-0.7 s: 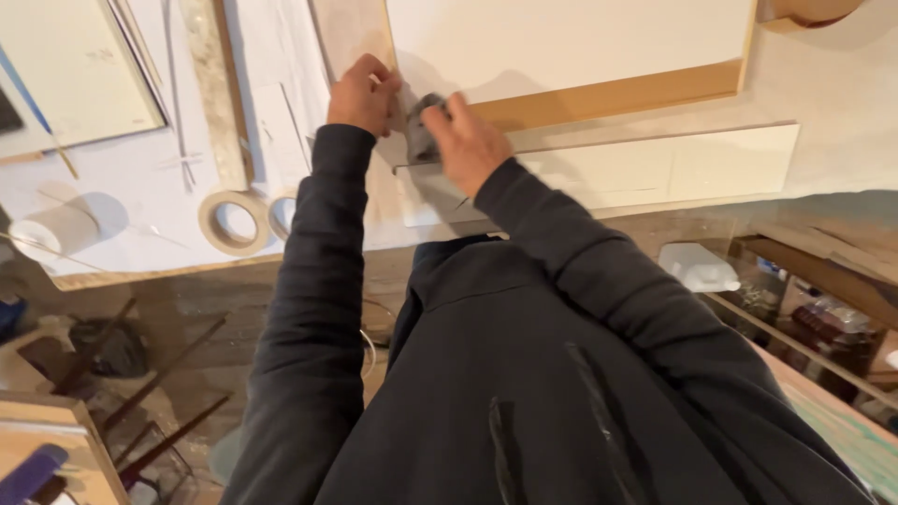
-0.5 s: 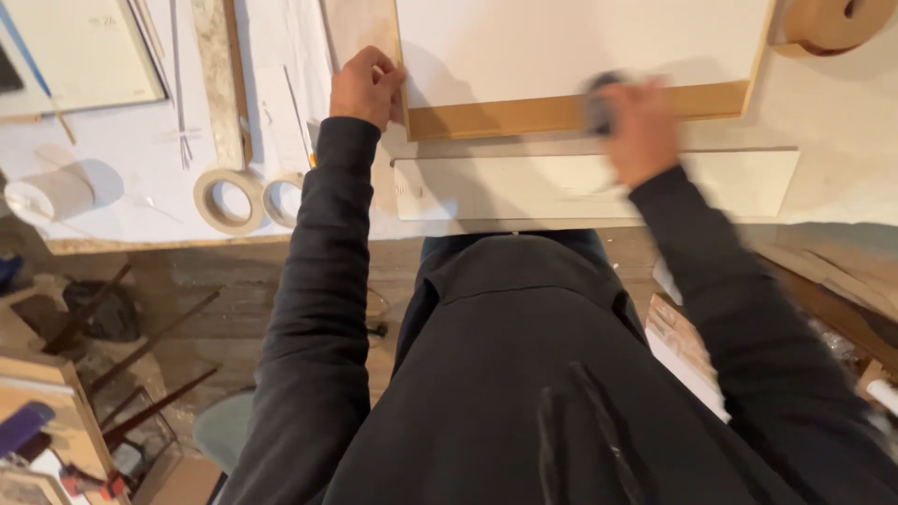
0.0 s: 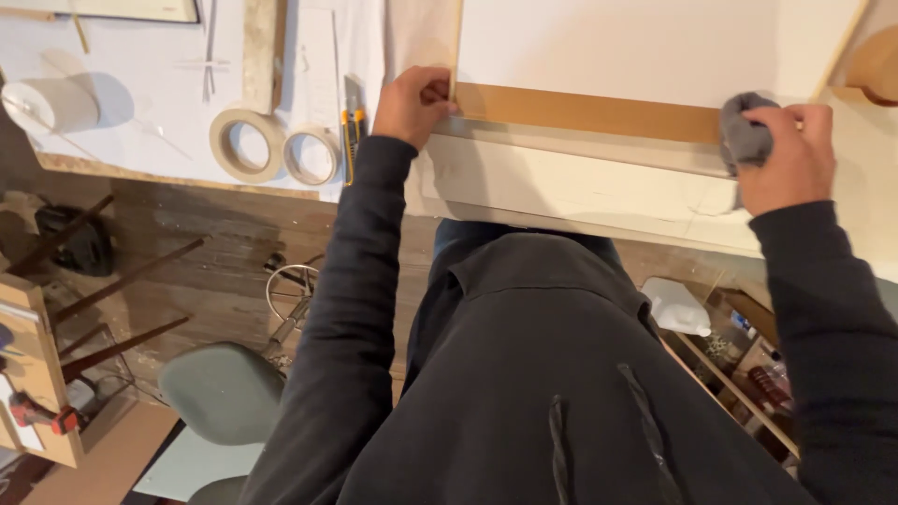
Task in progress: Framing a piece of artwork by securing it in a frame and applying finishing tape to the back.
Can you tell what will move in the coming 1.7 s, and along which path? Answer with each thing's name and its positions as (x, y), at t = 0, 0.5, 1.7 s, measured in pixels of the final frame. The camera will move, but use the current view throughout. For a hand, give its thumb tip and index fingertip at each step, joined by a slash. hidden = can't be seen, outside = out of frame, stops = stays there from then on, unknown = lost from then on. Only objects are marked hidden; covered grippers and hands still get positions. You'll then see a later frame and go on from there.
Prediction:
grey cloth: (745, 130) (457, 138) (693, 164)
left hand: (449, 102)/(443, 76) (454, 86)/(452, 83) (429, 87)/(426, 82)
right hand: (748, 157)/(752, 134) (489, 141)/(465, 132) (715, 172)/(702, 161)

